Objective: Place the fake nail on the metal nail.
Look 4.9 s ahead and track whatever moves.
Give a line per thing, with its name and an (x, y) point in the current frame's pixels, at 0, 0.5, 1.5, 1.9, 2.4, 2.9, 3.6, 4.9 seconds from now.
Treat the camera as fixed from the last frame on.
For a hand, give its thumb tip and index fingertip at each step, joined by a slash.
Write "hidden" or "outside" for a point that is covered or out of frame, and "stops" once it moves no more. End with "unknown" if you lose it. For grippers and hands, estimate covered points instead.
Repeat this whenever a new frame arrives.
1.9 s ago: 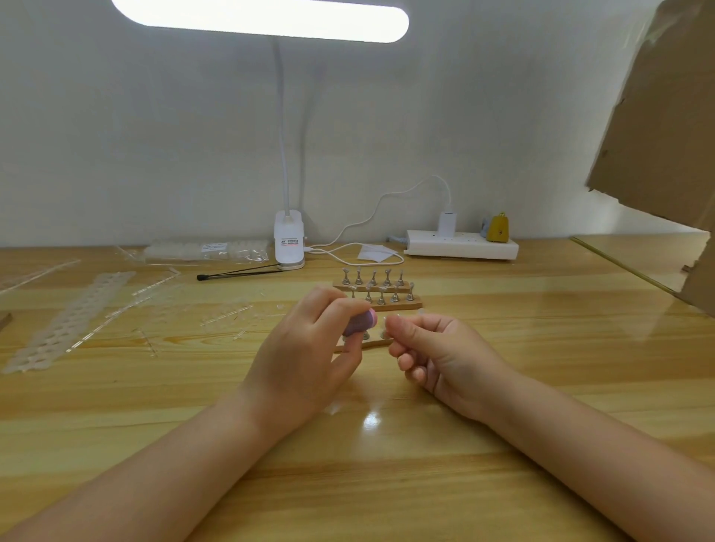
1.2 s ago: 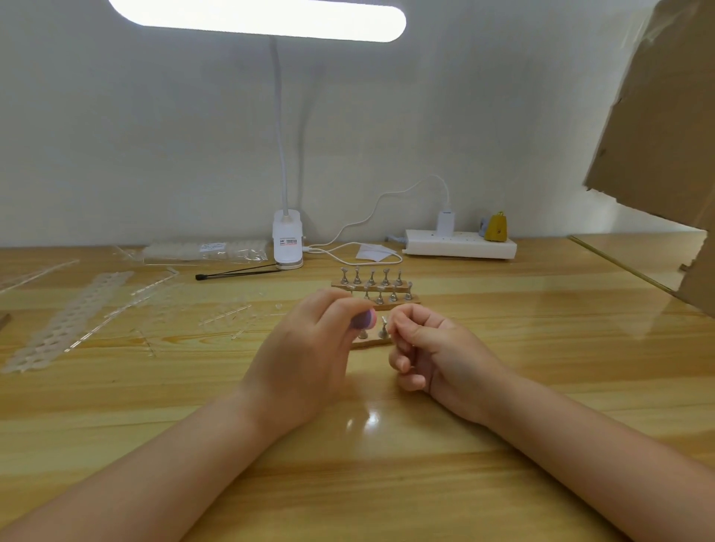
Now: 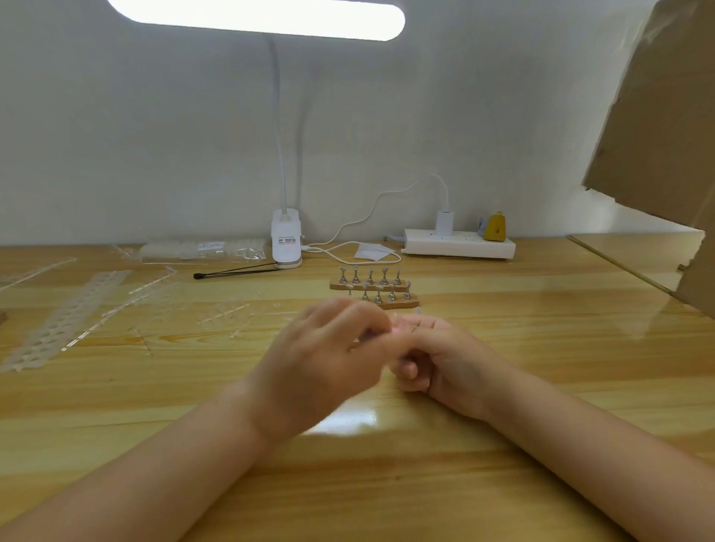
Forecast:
purple and pink nail buffer block: (393, 332) (377, 330) (367, 325) hidden hidden hidden (363, 329) (363, 341)
left hand: (374, 331)/(404, 330) (367, 323)/(386, 310) (353, 326)/(376, 311) (359, 324)/(384, 317) (374, 327)/(394, 338) (341, 319)/(363, 316) (349, 323)/(369, 317) (362, 346)/(374, 336)
right hand: (377, 327)/(381, 342) (381, 323)/(389, 343) (386, 321)/(400, 343) (385, 322)/(390, 339) (380, 321)/(387, 339) (380, 322)/(388, 342) (385, 315)/(400, 345) (396, 295)/(402, 328)

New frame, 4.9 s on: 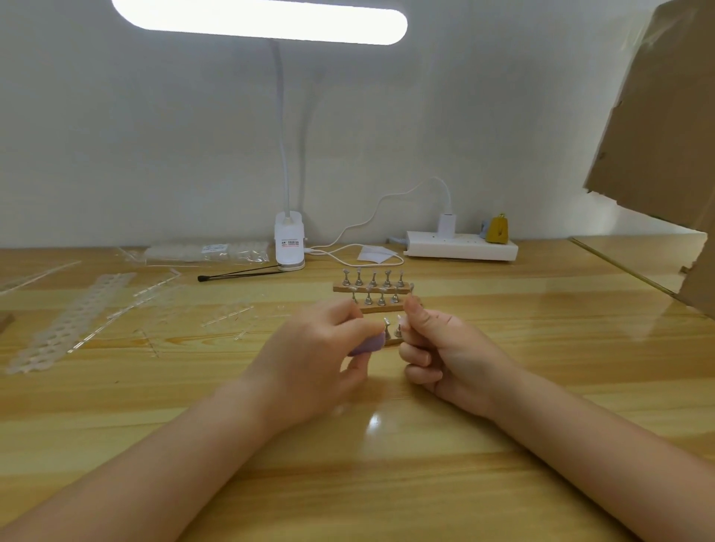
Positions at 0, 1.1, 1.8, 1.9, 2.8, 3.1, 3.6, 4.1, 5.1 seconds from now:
purple and pink nail buffer block: (368, 343) (355, 365) stops
clear fake nail tip: hidden (337, 316) hidden hidden hidden (363, 318) (379, 324) stops
small metal nail holder peg: (387, 332) (387, 332) (397, 333) (397, 333) (405, 324) (401, 322) (386, 329) (385, 329) hidden
left hand: (366, 348)/(379, 338) (346, 311)/(333, 306) (359, 323)/(347, 318) (358, 324)/(349, 319) (362, 325)/(352, 314) (373, 322)/(365, 309) (390, 335)/(381, 315) (392, 336)/(381, 316) (386, 331)/(384, 332)
right hand: (401, 298)/(407, 331) (404, 334)/(404, 345) (403, 321)/(408, 334) (403, 321)/(411, 334) (399, 323)/(401, 327) (394, 328)/(397, 326) (387, 335)/(375, 329) (385, 338)/(373, 331) (385, 335)/(383, 329)

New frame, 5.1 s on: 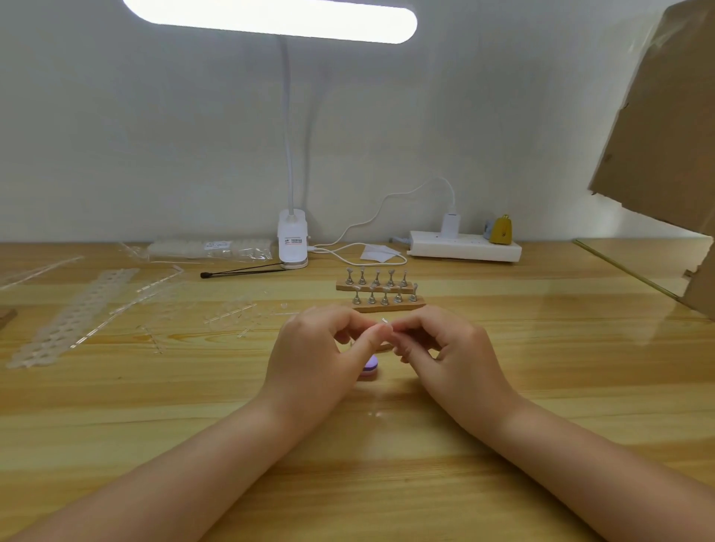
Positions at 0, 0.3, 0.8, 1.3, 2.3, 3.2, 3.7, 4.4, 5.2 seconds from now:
clear fake nail tip: (387, 325) (389, 331) (387, 329) (396, 316) (409, 322) (409, 321) (409, 321) (409, 321) hidden
small metal nail holder peg: hidden hidden (391, 331) (399, 322) (409, 327) stops
clear plastic strip of fake nails: hidden hidden hidden hidden hidden (323, 298) (366, 304) (379, 318) (366, 312)
left hand: (391, 330)/(389, 331) (387, 335)/(391, 339) (391, 317)/(383, 316) (337, 320)/(340, 293) (317, 316)/(312, 291) (328, 302)/(311, 289) (374, 317)/(355, 297) (372, 331)/(375, 299) (373, 334)/(368, 299)
right hand: (390, 335)/(388, 329) (393, 341)/(389, 337) (391, 334)/(388, 329) (400, 321)/(392, 322) (406, 329)/(407, 338) (400, 328)/(413, 360) (378, 344)/(377, 345) (379, 338)/(378, 346) (388, 340)/(382, 348)

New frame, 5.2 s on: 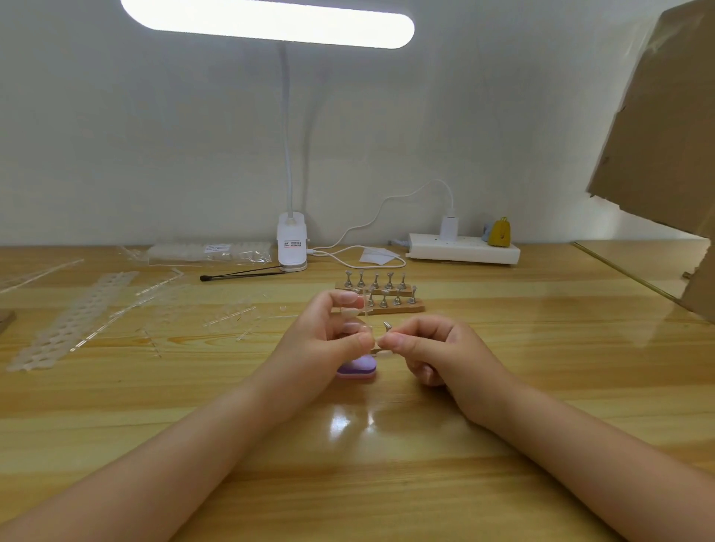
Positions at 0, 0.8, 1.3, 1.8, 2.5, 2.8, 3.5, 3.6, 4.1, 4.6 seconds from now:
purple and pink nail buffer block: (356, 367) (356, 367) (356, 367) (351, 357) (342, 353) (343, 327) (371, 311) (416, 337) hidden hidden
clear plastic strip of fake nails: (364, 315) (330, 295) hidden hidden hidden hidden hidden hidden hidden hidden
clear fake nail tip: (378, 341) (386, 327) (393, 319) (397, 314) (396, 318) (394, 320) (393, 321) (393, 322) (396, 331) hidden
left hand: (371, 337)/(366, 301) (345, 320)/(344, 290) (367, 333)/(360, 299) (366, 348)/(367, 340) (358, 344)/(347, 344) (356, 322)/(346, 323) (374, 308)/(369, 277) (394, 325)/(408, 306) (371, 332)/(384, 326) (383, 335)/(400, 331)
right hand: (386, 343)/(381, 350) (386, 340)/(382, 344) (397, 323)/(386, 328) (400, 318)/(391, 323) (398, 322)/(389, 327) (398, 323)/(386, 329) (398, 326)/(389, 332) (397, 331)/(392, 334) (395, 333)/(394, 338) (394, 336)/(397, 341)

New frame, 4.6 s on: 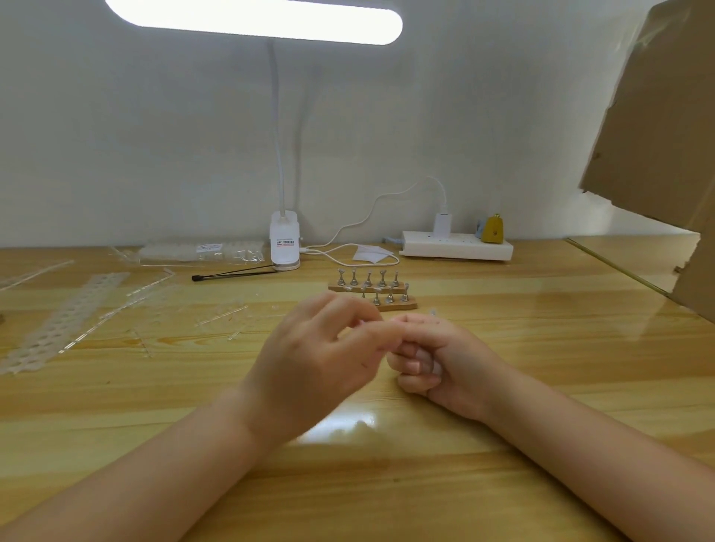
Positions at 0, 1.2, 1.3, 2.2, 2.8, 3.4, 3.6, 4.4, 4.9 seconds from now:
purple and pink nail buffer block: hidden (341, 335) (352, 317) (354, 335) (402, 351) (389, 334) (377, 327) (381, 338) (384, 345)
left hand: (374, 333)/(390, 328) (353, 329)/(351, 308) (358, 318)/(359, 289) (367, 342)/(381, 342) (392, 347)/(410, 348) (376, 333)/(390, 336) (366, 328)/(384, 331) (368, 327)/(380, 323) (380, 338)/(392, 333)
right hand: (385, 334)/(387, 338) (390, 326)/(381, 330) (390, 325)/(381, 329) (384, 336)/(393, 344) (374, 345)/(379, 346) (383, 333)/(392, 341) (383, 334)/(391, 341) (383, 331)/(388, 342) (385, 326)/(389, 331)

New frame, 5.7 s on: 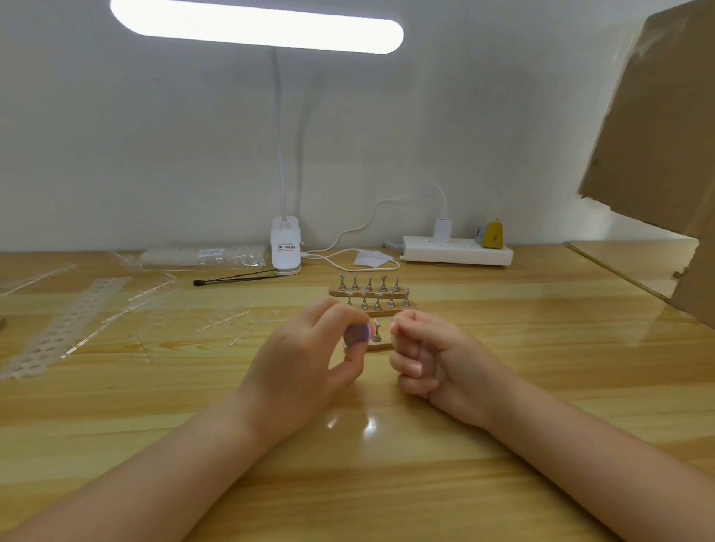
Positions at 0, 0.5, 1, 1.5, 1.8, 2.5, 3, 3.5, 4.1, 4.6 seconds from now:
purple and pink nail buffer block: (359, 333) (364, 343) (360, 335) (362, 333) (365, 331) (370, 322) (372, 332) (387, 321) (397, 332) (364, 329)
clear fake nail tip: (394, 323) (392, 325) (374, 336) (378, 324) (383, 325) (389, 320) (390, 318) hidden hidden (392, 321)
left hand: (359, 341)/(363, 328) (368, 347)/(371, 333) (360, 344)/(366, 328) (362, 343)/(368, 323) (363, 339)/(368, 310) (369, 332)/(375, 304) (367, 331)/(376, 312) (378, 322)/(389, 294) (386, 331)/(395, 308) (352, 333)/(361, 315)
right hand: (395, 323)/(395, 333) (386, 332)/(395, 327) (376, 343)/(375, 332) (386, 336)/(376, 327) (386, 332)/(379, 332) (390, 325)/(387, 336) (391, 323)/(389, 337) (391, 327)/(387, 339) (390, 325)/(382, 338) (392, 322)/(392, 341)

